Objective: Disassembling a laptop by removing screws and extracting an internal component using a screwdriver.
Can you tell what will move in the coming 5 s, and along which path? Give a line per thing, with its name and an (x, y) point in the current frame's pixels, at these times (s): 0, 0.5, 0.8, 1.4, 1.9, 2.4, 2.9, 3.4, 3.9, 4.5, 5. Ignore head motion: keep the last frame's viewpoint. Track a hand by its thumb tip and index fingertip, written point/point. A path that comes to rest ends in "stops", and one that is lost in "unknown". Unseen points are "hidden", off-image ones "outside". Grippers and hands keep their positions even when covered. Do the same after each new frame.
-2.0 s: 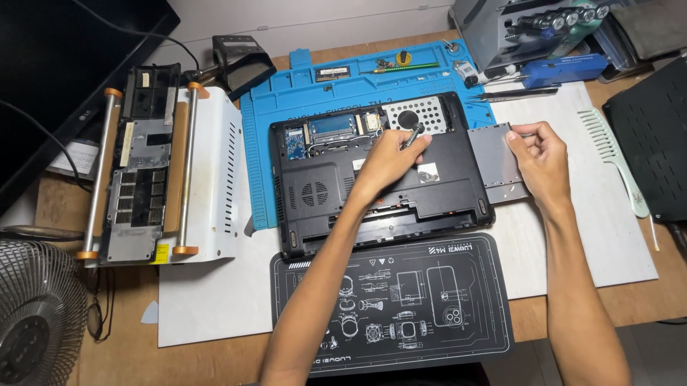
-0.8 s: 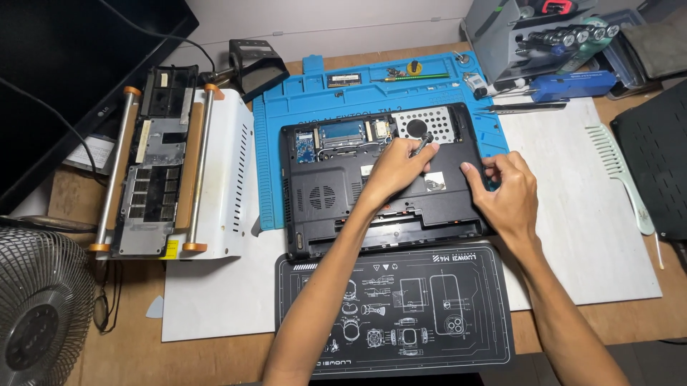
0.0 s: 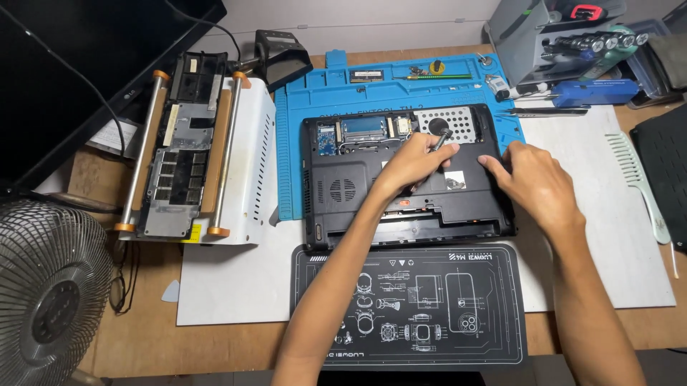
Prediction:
black precision screwdriver with silver cap: (436, 147) (426, 140) (428, 135) (420, 123) (454, 80) (407, 89) (409, 84) (430, 74) (427, 79) (425, 82) (425, 86)
left hand: (458, 145)/(443, 168) (443, 144)/(439, 151) (444, 146)/(444, 149) (431, 151)/(423, 147) (374, 106)/(377, 95) (405, 115)/(405, 101) (404, 115)/(403, 107) (349, 100)/(348, 94) (355, 113)/(350, 104) (365, 115)/(360, 105) (363, 114)/(359, 106)
right hand: (484, 158)/(511, 172) (458, 117)/(467, 112) (443, 120)/(442, 107) (423, 129)/(430, 117) (457, 70)/(460, 58) (419, 69)/(436, 57) (397, 89)/(399, 69) (427, 79)/(432, 72) (421, 90)/(425, 80) (417, 91)/(428, 85) (413, 94)/(424, 81)

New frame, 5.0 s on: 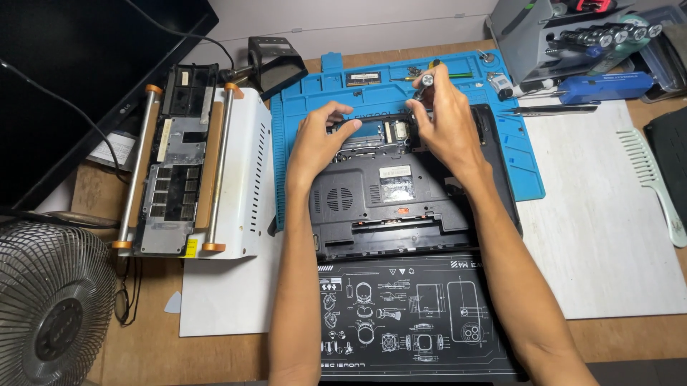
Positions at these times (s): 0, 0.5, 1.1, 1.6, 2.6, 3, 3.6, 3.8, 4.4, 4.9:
left hand: (358, 122)/(354, 113) (356, 121)/(351, 111) (358, 120)/(354, 110) (360, 121)/(356, 111) (372, 124)/(367, 113) (377, 127)/(372, 115) (385, 131)/(378, 119) (387, 132)/(380, 120) stops
right hand: (409, 100)/(420, 87) (411, 98)/(416, 81) (409, 85)/(427, 83) (414, 85)/(431, 86) (422, 86)/(431, 83) (422, 86)/(428, 82) (421, 86)/(431, 78) (426, 85)/(433, 78) (416, 88)/(430, 80) (422, 87)/(429, 78)

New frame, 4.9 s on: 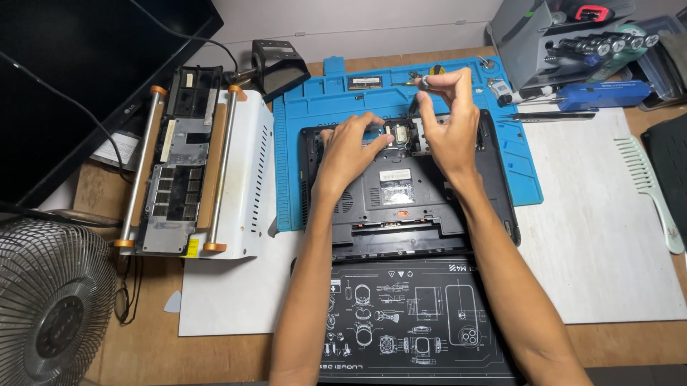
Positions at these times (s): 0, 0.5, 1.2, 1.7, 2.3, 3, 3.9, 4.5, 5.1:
black precision screwdriver with silver cap: (415, 102) (418, 102) (414, 103) (417, 103) (414, 103) (423, 120) (439, 152) (436, 162) (432, 164)
left hand: (391, 136)/(385, 127) (393, 136)/(385, 128) (390, 138)/(385, 124) (395, 137)/(388, 127) (398, 135)/(396, 129) (420, 149)/(413, 146) (440, 177)/(444, 168) (431, 179)/(435, 175) (431, 185)/(450, 132)
right hand: (422, 92)/(429, 84) (426, 91)/(434, 87) (414, 97)/(429, 89) (424, 95)/(433, 85) (428, 87)/(450, 80) (422, 114)/(427, 98) (445, 165)/(438, 149) (438, 173)/(434, 158) (424, 175)/(438, 161)

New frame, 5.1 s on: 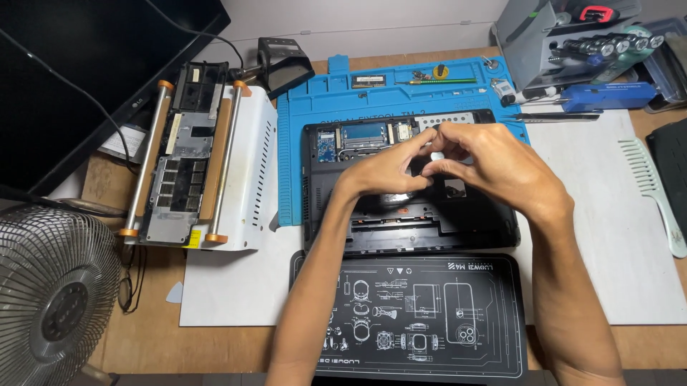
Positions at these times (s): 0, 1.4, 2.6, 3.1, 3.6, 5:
left hand: (431, 183)/(452, 130) (443, 185)/(427, 167) (438, 175)/(428, 171) (441, 175)/(429, 170) (441, 178)/(431, 168) (435, 179)/(421, 176)

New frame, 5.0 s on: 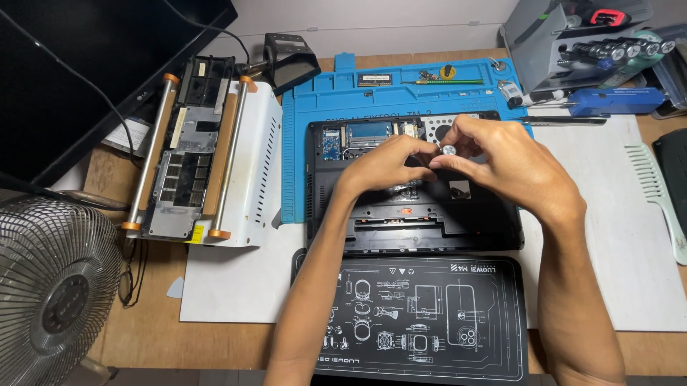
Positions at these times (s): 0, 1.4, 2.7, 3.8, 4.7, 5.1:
black precision screwdriver with silver cap: (441, 158) (446, 143) (424, 123) (452, 181) (451, 195) (449, 200)
left hand: (440, 180)/(426, 176) (442, 162)/(454, 155) (418, 137)/(431, 128) (444, 203)/(447, 196) (437, 209)/(436, 209) (438, 221)/(438, 204)
right hand: (435, 164)/(449, 153) (444, 151)/(457, 146) (442, 140)/(444, 113) (451, 190)/(451, 180) (453, 205)/(460, 196) (450, 213)/(454, 204)

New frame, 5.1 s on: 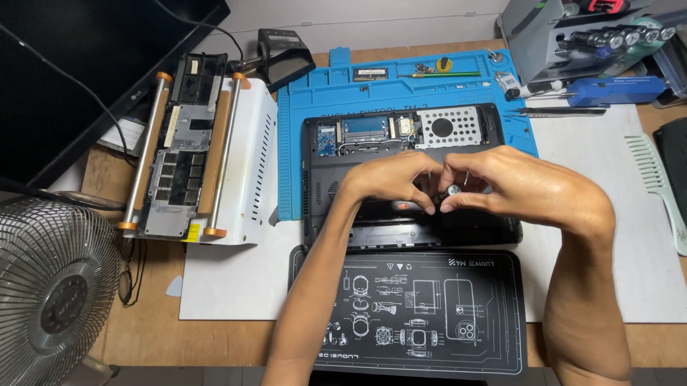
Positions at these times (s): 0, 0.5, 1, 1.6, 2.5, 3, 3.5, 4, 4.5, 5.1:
black precision screwdriver with silver cap: (445, 194) (447, 195) (446, 193) (449, 193) (446, 194) (449, 193) (442, 144) (451, 144) (456, 145) (460, 146)
left hand: (435, 216)/(435, 199) (438, 220)/(436, 198) (430, 206)/(428, 204) (441, 218)/(433, 199) (443, 215)/(436, 200) (442, 215)/(438, 198) (435, 158)/(434, 154) (347, 112)/(348, 109) (357, 92)/(357, 83) (344, 96)/(356, 83)
right hand: (446, 207)/(450, 198) (445, 209)/(450, 199) (446, 204)/(456, 197) (449, 205)/(456, 196) (442, 206)/(451, 199) (447, 211)/(450, 196) (459, 150)/(466, 145) (455, 155)/(465, 147) (456, 155)/(468, 148) (458, 155)/(470, 152)

